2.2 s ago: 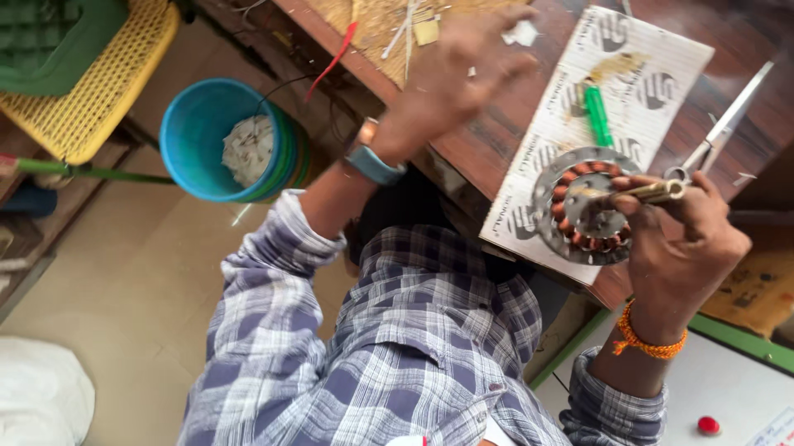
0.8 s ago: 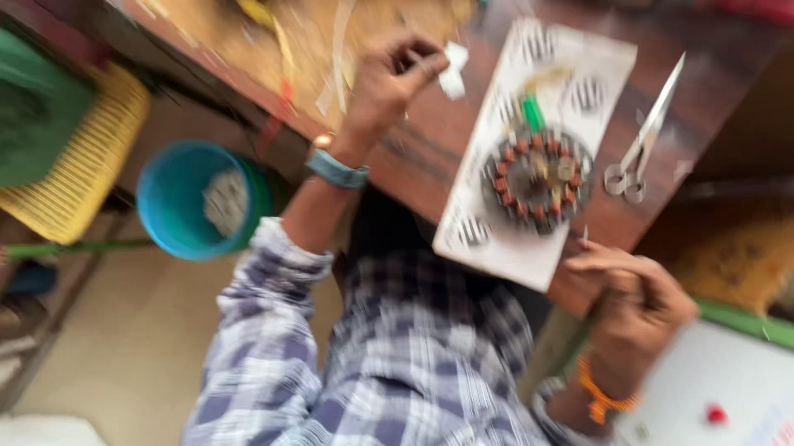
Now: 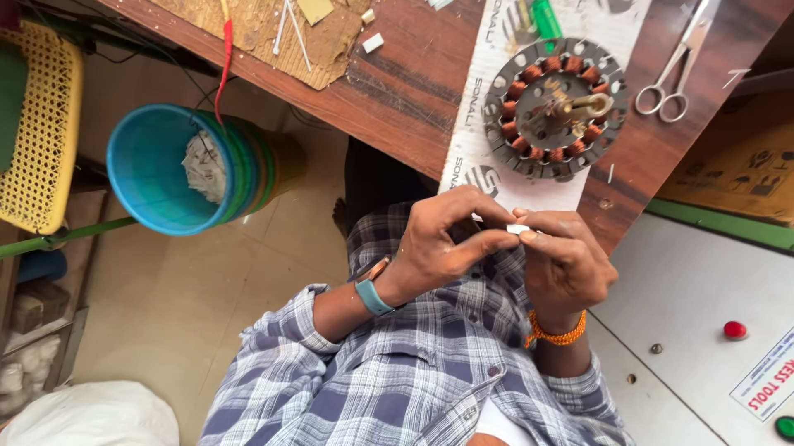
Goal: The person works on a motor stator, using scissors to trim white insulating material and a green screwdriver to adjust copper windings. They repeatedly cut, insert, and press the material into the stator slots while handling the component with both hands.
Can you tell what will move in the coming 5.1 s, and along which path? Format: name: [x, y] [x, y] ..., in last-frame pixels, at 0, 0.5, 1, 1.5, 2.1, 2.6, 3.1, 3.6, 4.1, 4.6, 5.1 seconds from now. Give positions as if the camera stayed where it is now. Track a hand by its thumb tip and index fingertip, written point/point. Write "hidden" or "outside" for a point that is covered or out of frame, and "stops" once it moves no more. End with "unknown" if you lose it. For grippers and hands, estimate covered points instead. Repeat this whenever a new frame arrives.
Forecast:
motor stator with copper windings and shaft: [555, 109] [555, 109] [555, 109] [555, 109] [572, 99] [562, 97] [546, 89] [538, 90] stops
small white insulating piece: [517, 229] [504, 229] [535, 213] [566, 196] [667, 101] [562, 153] [562, 141] [562, 144] [562, 146] stops
left hand: [506, 236]/[506, 218] [494, 230]/[493, 220] [498, 230]/[503, 212] [522, 191]/[525, 171] [528, 146]/[511, 141] [520, 151]/[499, 143] [520, 157]/[492, 149] [503, 158]/[495, 150] [500, 162]/[494, 160] [502, 170]/[497, 163] [508, 167]/[497, 165]
right hand: [518, 223]/[530, 230] [504, 235]/[520, 221] [516, 222]/[518, 214] [575, 197]/[574, 196] [683, 103]/[670, 111] [566, 153]/[581, 154] [564, 147]/[577, 148] [565, 151]/[570, 143] [576, 148]/[585, 130] [571, 145]/[591, 131] [541, 172]/[562, 157]

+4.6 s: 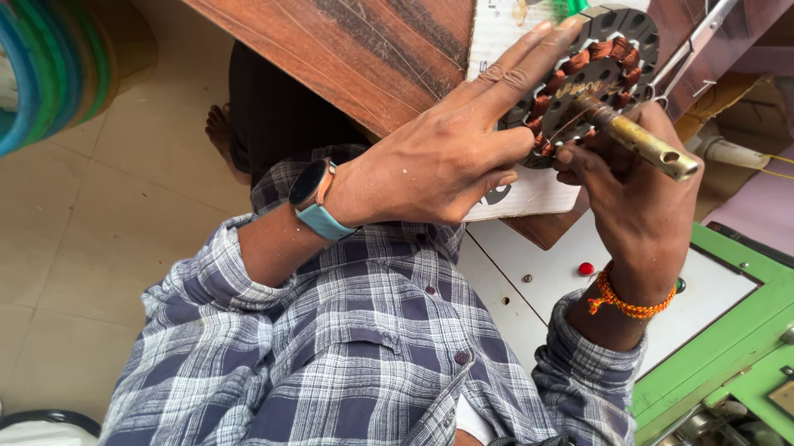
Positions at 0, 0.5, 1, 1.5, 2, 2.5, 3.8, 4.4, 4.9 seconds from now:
motor stator with copper windings and shaft: [581, 92] [638, 119] [670, 132] [690, 119] [689, 116] [662, 104] [665, 94] [649, 98] [653, 104]
left hand: [495, 167]/[492, 159] [512, 172]/[502, 169] [430, 164]/[415, 125] [527, 192]/[555, 166] [554, 190]/[591, 175] [563, 167]/[582, 144] [561, 165]/[580, 140] [558, 168]/[593, 142] [559, 155]/[593, 141]
right hand: [571, 145]/[595, 132] [548, 182]/[569, 164] [599, 188]/[578, 184] [647, 202]/[625, 195] [633, 215]/[615, 210] [590, 228]/[570, 222] [562, 182]/[570, 194] [563, 178]/[573, 190] [571, 169]/[580, 175]

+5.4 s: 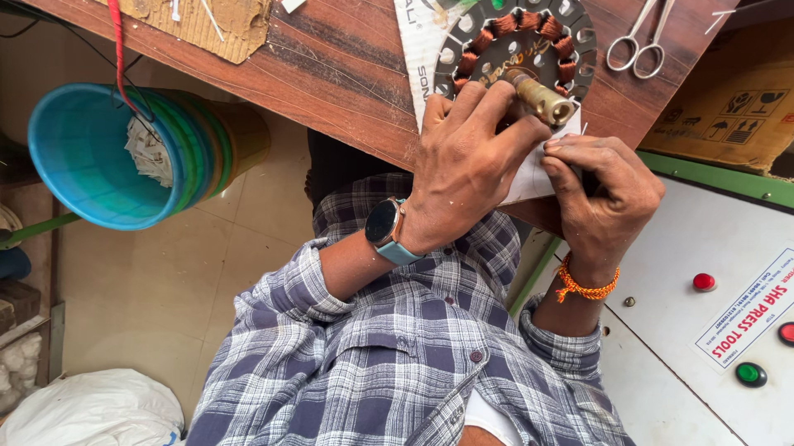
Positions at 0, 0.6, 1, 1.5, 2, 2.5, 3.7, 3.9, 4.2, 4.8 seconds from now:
left hand: [531, 144]/[543, 125] [531, 140]/[537, 131] [539, 149]/[542, 137] [534, 151]/[537, 139] [537, 148]/[549, 134] [539, 151]/[546, 136] [538, 146]/[537, 134] [535, 140]/[535, 133] [535, 139]/[531, 135] [516, 126]/[519, 106]
right hand: [543, 152]/[556, 152] [522, 247]/[539, 227] [534, 244]/[535, 212] [545, 227]/[567, 163] [582, 177]/[608, 155] [542, 215]/[561, 194] [563, 219]/[559, 197] [639, 161]/[662, 131] [556, 150]/[562, 142] outside

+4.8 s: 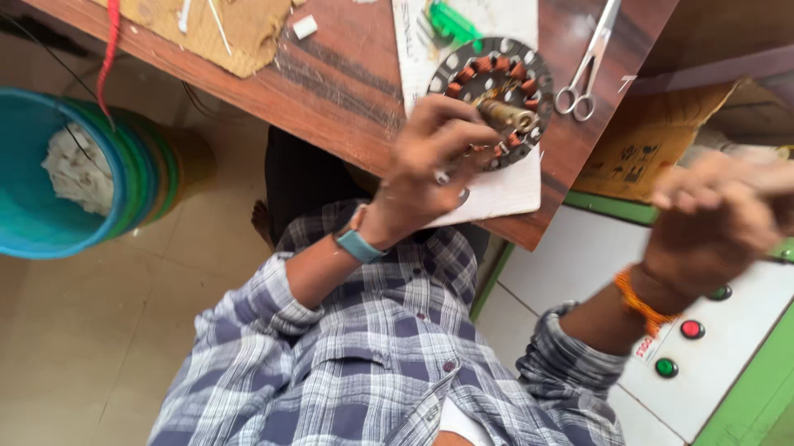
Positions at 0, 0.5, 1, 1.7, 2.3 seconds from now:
motor stator with copper windings and shaft: [489, 103] [462, 111] [478, 103] [475, 92] [475, 92]
left hand: [489, 149]/[494, 132] [428, 97]/[449, 53] [474, 108]/[469, 95] [505, 192]/[505, 173] [478, 148]/[469, 145]
right hand: [748, 228]/[714, 221] [509, 147]/[506, 137] [623, 186]/[662, 147] [473, 167]/[478, 145] [527, 187]/[521, 187]

